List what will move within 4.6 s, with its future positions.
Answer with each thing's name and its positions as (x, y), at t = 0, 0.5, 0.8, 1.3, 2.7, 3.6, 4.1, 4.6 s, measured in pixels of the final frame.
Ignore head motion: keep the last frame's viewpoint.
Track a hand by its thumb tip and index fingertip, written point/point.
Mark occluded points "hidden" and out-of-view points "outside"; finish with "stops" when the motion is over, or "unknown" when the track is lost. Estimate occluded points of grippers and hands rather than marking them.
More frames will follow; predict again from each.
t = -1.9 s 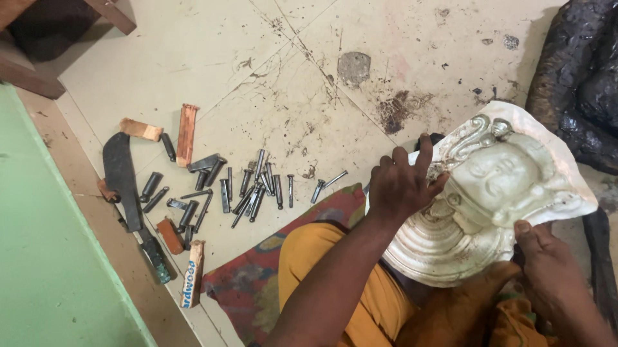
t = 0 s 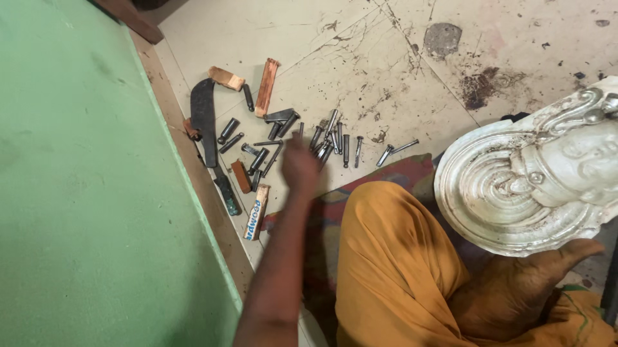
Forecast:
silver embossed deity face mask: (536, 173) (512, 167) (512, 167) (512, 167) (498, 201) (506, 195) (510, 191) (511, 188)
small hammer with dark wooden handle: hidden (591, 251) (591, 229) outside (553, 250) (572, 240) outside outside
short steel punch: hidden hidden (270, 150) (509, 130) (529, 170) stops
left hand: (313, 148)/(304, 139) (279, 159)/(269, 142) (284, 160)/(276, 145) (503, 149)/(508, 135) (513, 167)/(573, 147) (523, 169)/(576, 145) (512, 165)/(569, 146) (509, 169)/(561, 150)
right hand: (558, 224)/(559, 224) outside (574, 265)/(609, 255) outside (542, 289)/(572, 266) (569, 287)/(597, 261) (585, 293)/(615, 265) (590, 295)/outside

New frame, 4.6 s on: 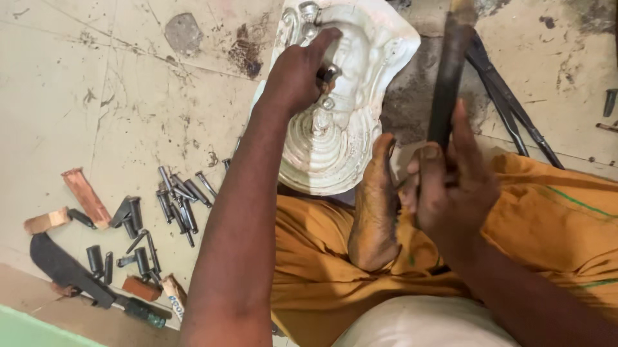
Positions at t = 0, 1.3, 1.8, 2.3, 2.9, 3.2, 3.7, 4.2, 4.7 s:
silver embossed deity face mask: (336, 98) (324, 102) (325, 102) (326, 101) (326, 93) (325, 93) (326, 94) (320, 97) (316, 90)
small hammer with dark wooden handle: (446, 87) (372, 111) (372, 114) (396, 96) (436, 66) (427, 66) (397, 79) (486, 151) (478, 168)
short steel punch: (329, 75) (324, 84) (325, 85) (327, 80) (330, 75) (328, 75) (328, 76) (204, 147) hidden
left hand: (321, 85)/(334, 41) (323, 87)/(339, 37) (328, 90)/(338, 32) (320, 87)/(338, 29) (325, 87)/(335, 31) (327, 88)/(337, 34) (327, 90)/(337, 35) (214, 149)/(188, 121) (239, 193)/(225, 177)
right hand: (407, 155)/(421, 112) (398, 157)/(395, 112) (396, 153)/(399, 109) (407, 159)/(409, 112) (419, 141)/(423, 102) (407, 152)/(413, 109) (399, 155)/(399, 115) (491, 189)/(493, 158) (326, 177)/(298, 157)

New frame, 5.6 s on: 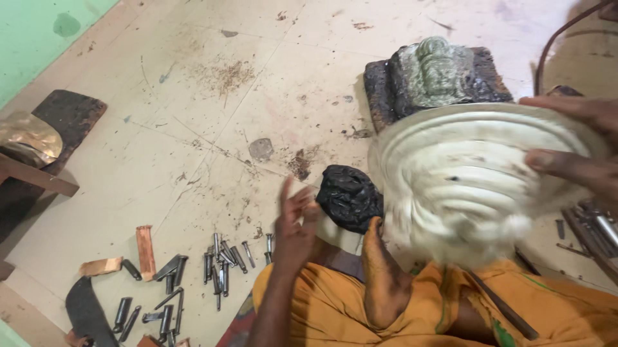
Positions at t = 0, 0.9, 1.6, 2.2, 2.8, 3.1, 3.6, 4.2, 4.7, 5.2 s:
silver embossed deity face mask: (473, 181) (438, 288) (436, 278) (441, 281) (427, 278) (426, 279) (425, 275) (437, 276) stops
left hand: (314, 207)/(290, 181) (377, 243)/(379, 235) (363, 252)/(369, 234) (358, 265)/(371, 250) (339, 252)/(364, 241) (341, 251)/(361, 244) (336, 258)/(351, 251) (330, 267)/(356, 248) (330, 272)/(355, 244) (333, 271)/(359, 242)
right hand: (522, 155)/(514, 111) (504, 249)/(477, 247) (500, 265)/(483, 257) (512, 272)/(490, 264) (506, 277)/(492, 257) (495, 270)/(478, 251) (503, 268)/(484, 247) (538, 287)/(517, 255) (538, 294)/(520, 256) (542, 297)/(524, 257)

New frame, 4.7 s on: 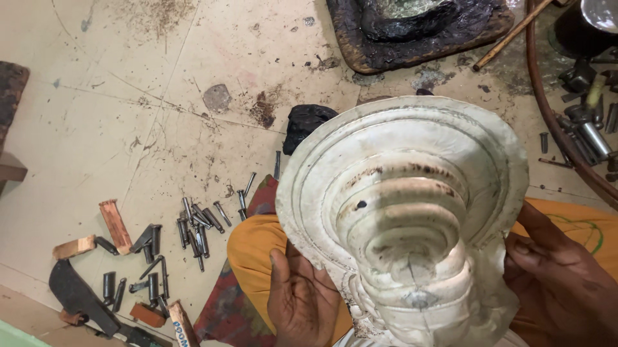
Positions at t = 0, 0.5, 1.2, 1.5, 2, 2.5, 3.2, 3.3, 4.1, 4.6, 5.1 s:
silver embossed deity face mask: (406, 231) (409, 234) (403, 227) (399, 230) (398, 231) (392, 230) (393, 211) (393, 211) (397, 206) (404, 220) (399, 226)
left hand: (273, 255)/(305, 215) (276, 254)/(309, 214) (295, 234)/(314, 219) (295, 233)/(317, 215) (298, 203)/(319, 199) (297, 213)/(319, 200) (286, 215)/(301, 206) (287, 219)/(304, 201) (301, 220)/(314, 190) (334, 242)/(334, 208) (329, 240)/(339, 216)
right hand: (517, 248)/(500, 205) (521, 250)/(505, 206) (495, 227)/(476, 187) (481, 228)/(464, 187) (475, 232)/(461, 200) (464, 225)/(449, 199) (477, 214)/(459, 176) (475, 211)/(458, 174) (479, 199)/(462, 161) (474, 206)/(465, 176) (462, 208)/(453, 184)

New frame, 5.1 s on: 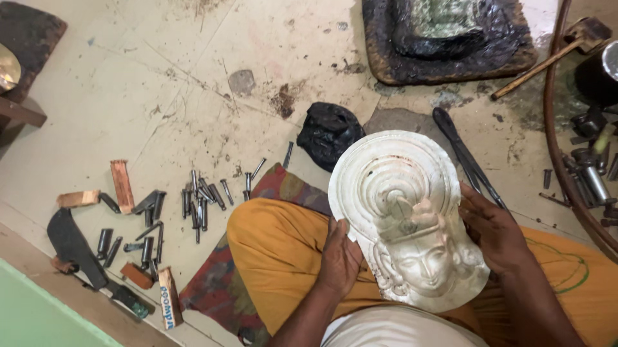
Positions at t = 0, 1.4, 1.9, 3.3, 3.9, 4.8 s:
silver embossed deity face mask: (406, 220) (407, 216) (408, 216) (403, 215) (407, 206) (426, 193)
left hand: (342, 220)/(353, 202) (343, 213)/(367, 206) (349, 214)/(367, 209) (340, 223)/(366, 210) (343, 201)/(372, 191) (338, 190)/(356, 159)
right hand: (465, 212)/(459, 189) (464, 217)/(459, 193) (467, 216)/(463, 194) (466, 217)/(462, 195) (467, 207)/(459, 187) (507, 212)/(494, 189)

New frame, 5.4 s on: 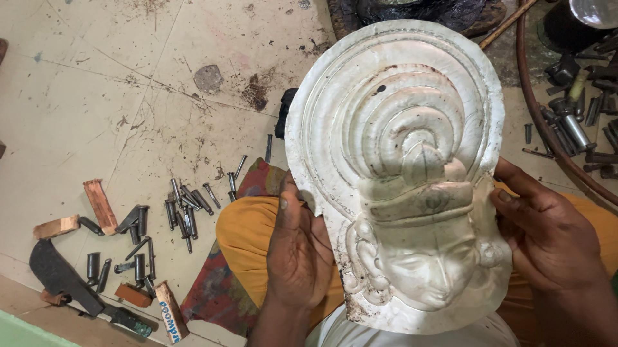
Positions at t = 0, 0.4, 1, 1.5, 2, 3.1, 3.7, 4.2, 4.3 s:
silver embossed deity face mask: (404, 181) (396, 182) (389, 179) (384, 178) (383, 176) (376, 179) (372, 192) (364, 172) (360, 173)
left hand: (285, 197)/(307, 165) (271, 202)/(291, 182) (255, 208)/(285, 232) (260, 209)/(290, 177) (263, 214)/(281, 187) (270, 221)/(280, 185) (278, 208)/(290, 182) (279, 178)/(281, 153) (281, 180)/(282, 154)
right hand: (501, 194)/(484, 167) (501, 202)/(485, 170) (496, 207)/(479, 169) (489, 201)/(476, 170) (490, 201)/(476, 172) (478, 198)/(458, 162) (459, 204)/(440, 171) (428, 224)/(429, 167) (410, 223)/(415, 176)

